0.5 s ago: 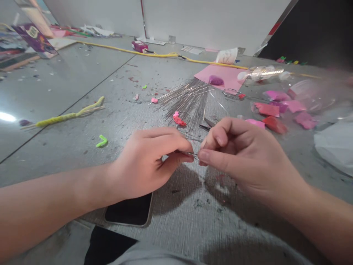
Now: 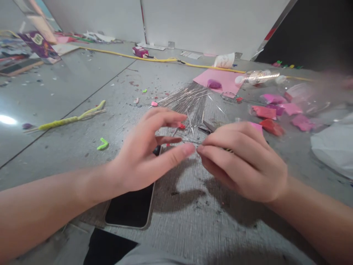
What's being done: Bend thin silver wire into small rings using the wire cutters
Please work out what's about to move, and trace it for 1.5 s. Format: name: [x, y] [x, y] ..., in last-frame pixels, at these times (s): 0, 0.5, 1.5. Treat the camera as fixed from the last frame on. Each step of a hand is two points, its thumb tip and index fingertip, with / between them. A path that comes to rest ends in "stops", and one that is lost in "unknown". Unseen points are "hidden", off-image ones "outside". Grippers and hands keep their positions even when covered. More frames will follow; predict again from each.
left hand: [194, 146]/[189, 122] [196, 144]/[188, 140] [193, 151]/[188, 153]

